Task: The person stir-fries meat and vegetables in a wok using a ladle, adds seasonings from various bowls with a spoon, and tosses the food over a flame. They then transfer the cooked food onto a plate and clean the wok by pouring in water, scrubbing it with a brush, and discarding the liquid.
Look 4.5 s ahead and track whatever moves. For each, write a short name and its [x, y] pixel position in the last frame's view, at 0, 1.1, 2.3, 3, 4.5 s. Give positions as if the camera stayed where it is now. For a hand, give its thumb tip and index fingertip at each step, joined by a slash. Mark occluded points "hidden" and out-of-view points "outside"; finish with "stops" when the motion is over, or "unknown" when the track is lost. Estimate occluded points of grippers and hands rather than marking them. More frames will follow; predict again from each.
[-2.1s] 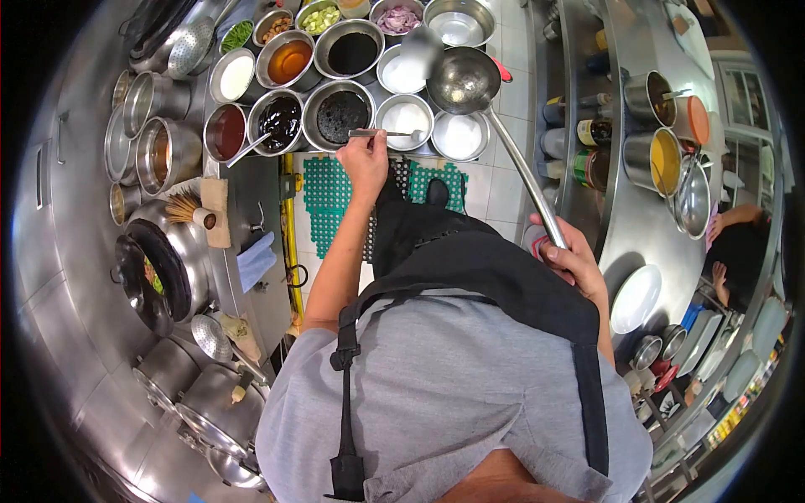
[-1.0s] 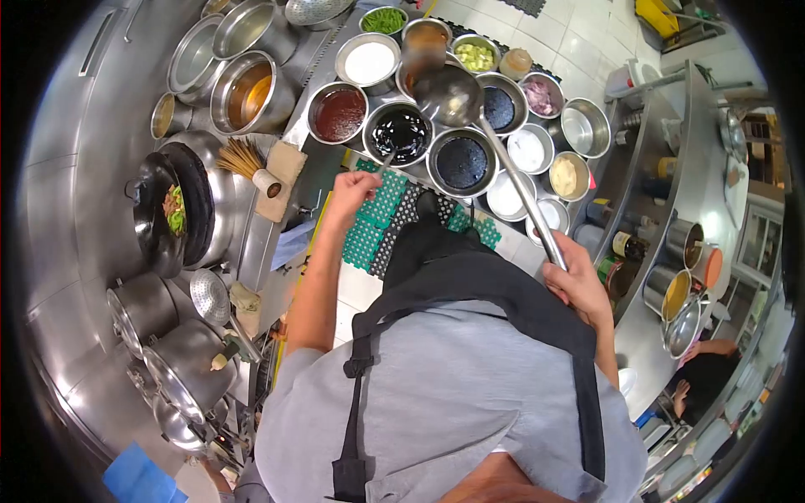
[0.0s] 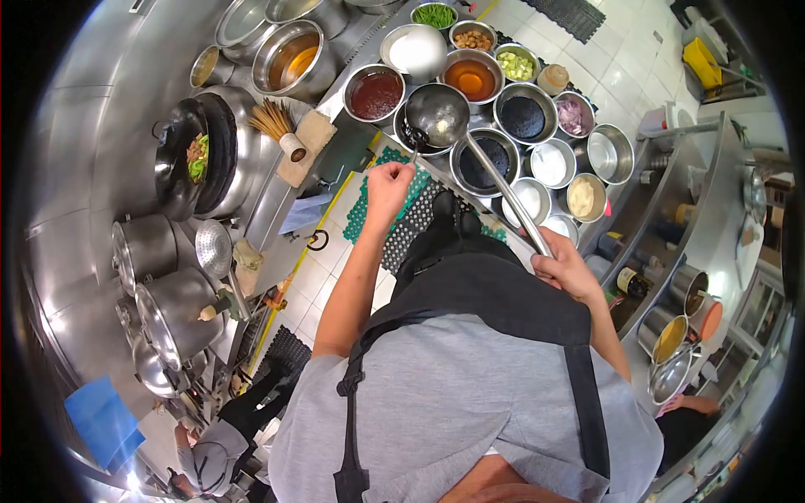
long steel ladle: [478, 153] [177, 159] [172, 192] [190, 182] [516, 215]
left hand: [412, 166]/[410, 176] [330, 298]/[329, 298] [295, 277]/[299, 277] [306, 283]/[311, 283] [363, 262]/[365, 265]
right hand: [534, 261]/[520, 234] [212, 171]/[214, 169] [192, 190]/[192, 192] [231, 169]/[214, 161] [511, 316]/[521, 294]

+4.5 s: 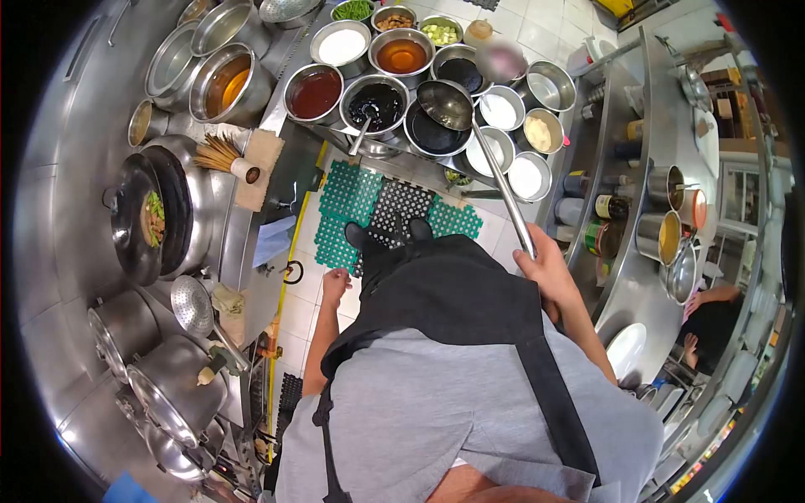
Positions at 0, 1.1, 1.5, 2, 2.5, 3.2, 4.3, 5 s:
long steel ladle: [487, 153] [465, 145] [249, 134] [183, 150] [503, 103] [510, 112] [177, 146] [149, 204]
left hand: [346, 271]/[349, 273] [338, 265]/[339, 267] [314, 279]/[317, 280] [322, 296]/[327, 296] [350, 278]/[354, 283] [351, 281]/[353, 284] [297, 286]/[300, 286] [321, 293]/[324, 292]
right hand: [518, 252]/[519, 228] [502, 268]/[499, 242] [330, 228]/[324, 199] [253, 193]/[242, 183] [522, 190]/[515, 170] [523, 193]/[519, 182] [254, 211]/[242, 172] [187, 181]/[175, 176]

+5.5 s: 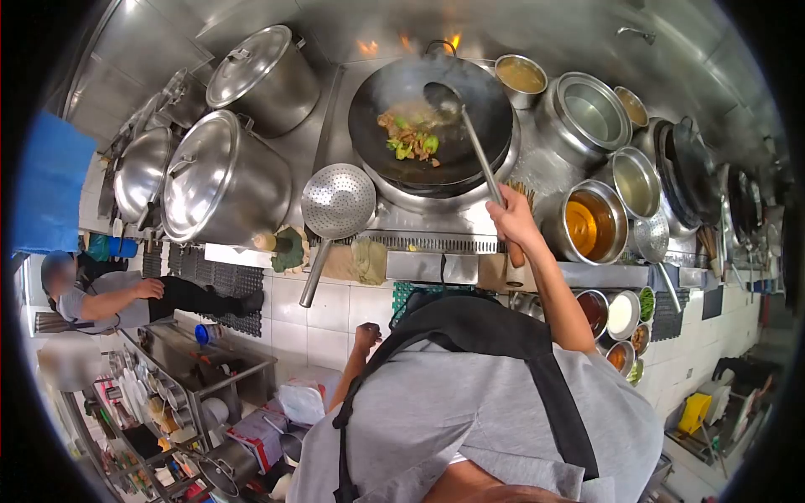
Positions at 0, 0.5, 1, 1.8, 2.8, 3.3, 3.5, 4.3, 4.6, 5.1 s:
long steel ladle: [475, 145] [436, 167] [474, 171] [463, 178] [467, 173] [470, 170] [463, 171] [590, 114] [597, 141] [600, 165]
black wok: [430, 121] [430, 121] [430, 121] [428, 133] [427, 137] [430, 121] stops
left hand: [377, 326]/[380, 327] [371, 323]/[373, 323] [378, 327]/[378, 331] [442, 197]/[430, 207] [439, 222]/[426, 232] [442, 186]/[433, 193] [441, 189]/[431, 197] [365, 360]/[361, 361] [369, 345]/[368, 345] [352, 320]/[354, 320]
right hand: [488, 202]/[486, 187] [484, 223]/[478, 189] [504, 251]/[508, 223] [507, 248]/[507, 214] [511, 261]/[514, 226] [509, 258]/[511, 225] [506, 252]/[506, 224] [580, 152]/[594, 143] [590, 167]/[592, 170] [585, 227]/[603, 211]

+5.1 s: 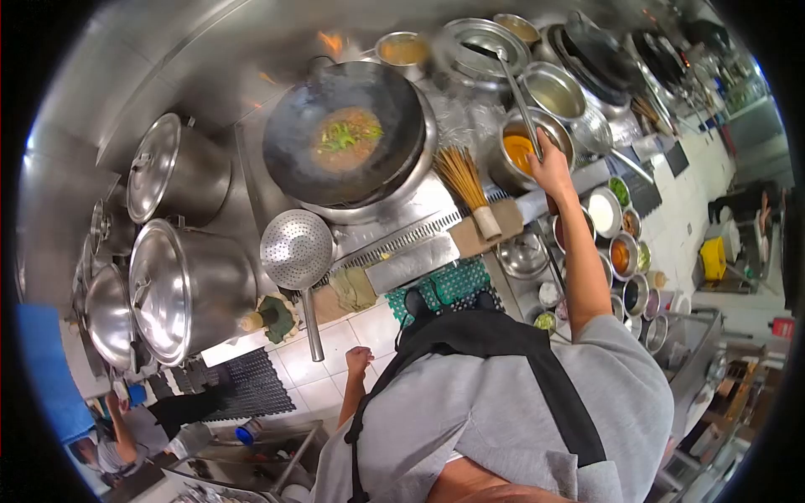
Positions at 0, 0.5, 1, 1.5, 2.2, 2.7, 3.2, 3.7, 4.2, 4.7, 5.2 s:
long steel ladle: [516, 92] [638, 268] [641, 299] [630, 259] [621, 240] [625, 257] [620, 266] [628, 266] [612, 232] [423, 181] [381, 171]
left hand: [367, 349]/[369, 348] [417, 349]/[418, 351] [463, 317]/[463, 319] [447, 330]/[446, 336] [558, 264]/[558, 258] [598, 231]/[589, 208] [599, 232]/[589, 207] [600, 232]/[590, 208] [414, 268]/[394, 249] [368, 288]/[331, 271] [351, 304]/[328, 283]
right hand: [530, 154]/[538, 131] [623, 329]/[620, 317] [623, 355]/[624, 344] [633, 340]/[627, 321] [626, 308]/[617, 294] [613, 313]/[623, 295] [612, 315]/[617, 299] [620, 313]/[619, 296] [622, 297]/[610, 281] [490, 230]/[468, 224] [433, 206]/[417, 205]

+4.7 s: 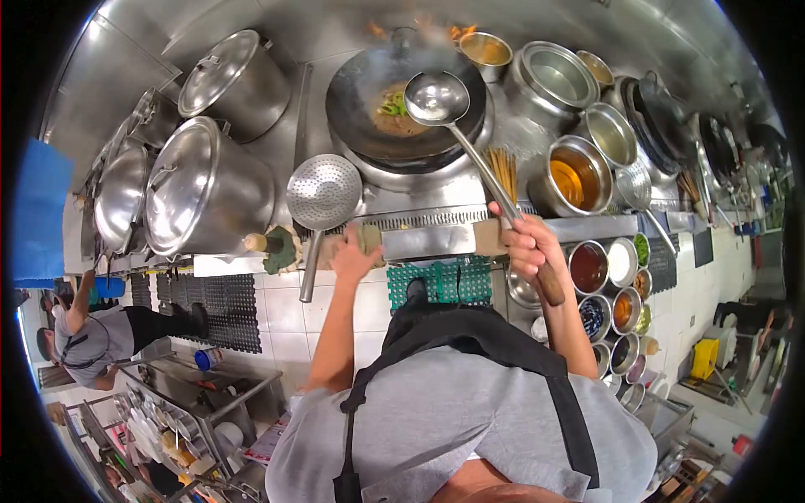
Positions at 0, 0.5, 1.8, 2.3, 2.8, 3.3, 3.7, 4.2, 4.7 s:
long steel ladle: [472, 153] [435, 136] [461, 118] [445, 142] [447, 154] [450, 148] [462, 128] [438, 155] [448, 158]
olive green cloth: [366, 238] [357, 251] [406, 205] [409, 181] [405, 194] [406, 193] [407, 208] [407, 185] [402, 188]
left hand: [379, 250]/[350, 222] [358, 259]/[344, 232] [405, 194]/[408, 191] [407, 165]/[412, 166] [404, 175]/[409, 176] [405, 180]/[407, 182] [407, 197]/[413, 194] [407, 169]/[409, 170] [401, 175]/[404, 176]
right hand: [518, 219]/[499, 207] [472, 182]/[457, 178] [498, 181]/[498, 150] [501, 208]/[495, 174] [515, 221]/[505, 185] [503, 219]/[500, 185] [501, 196]/[502, 162] [500, 221]/[493, 187] [508, 227]/[501, 189]

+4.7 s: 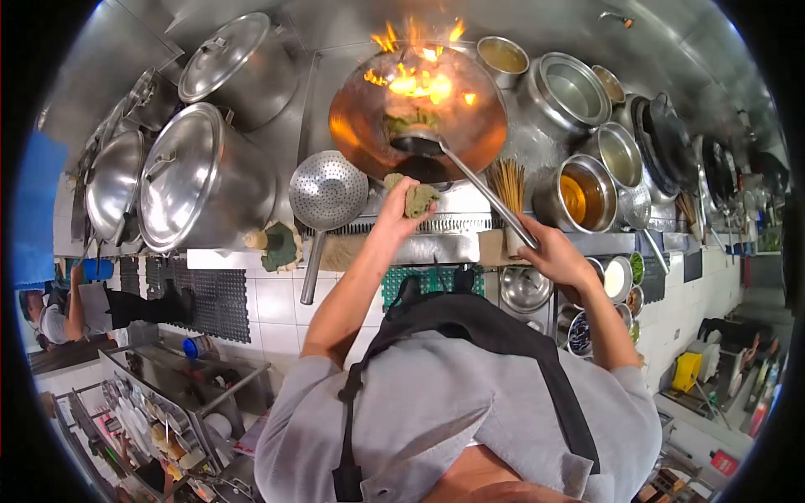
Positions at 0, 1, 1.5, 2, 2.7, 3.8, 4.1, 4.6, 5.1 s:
long steel ladle: [468, 174] [587, 212] [586, 238] [526, 137] [469, 148] [465, 145] [456, 170] [450, 138] [469, 148]
black wok: [418, 116] [421, 105] [421, 105] [421, 105] [421, 110] [419, 122] [418, 115] [410, 134] [419, 116]
olive green cloth: [415, 196] [400, 190] [379, 246] [382, 238] [420, 189] [415, 226] [416, 197] [414, 233] [420, 214]
left hand: [415, 184]/[418, 184] [400, 169]/[407, 177] [376, 229]/[389, 231] [372, 219]/[388, 220] [421, 172]/[424, 173] [413, 212]/[420, 207] [419, 181]/[420, 181] [417, 218]/[418, 209] [417, 200]/[422, 196]
right hand: [522, 249]/[519, 211] [568, 282]/[569, 267] [575, 296]/[576, 285] [548, 215]/[545, 195] [512, 230]/[511, 198] [494, 209]/[497, 179] [511, 242]/[500, 218] [497, 209]/[492, 186] [503, 215]/[505, 187]

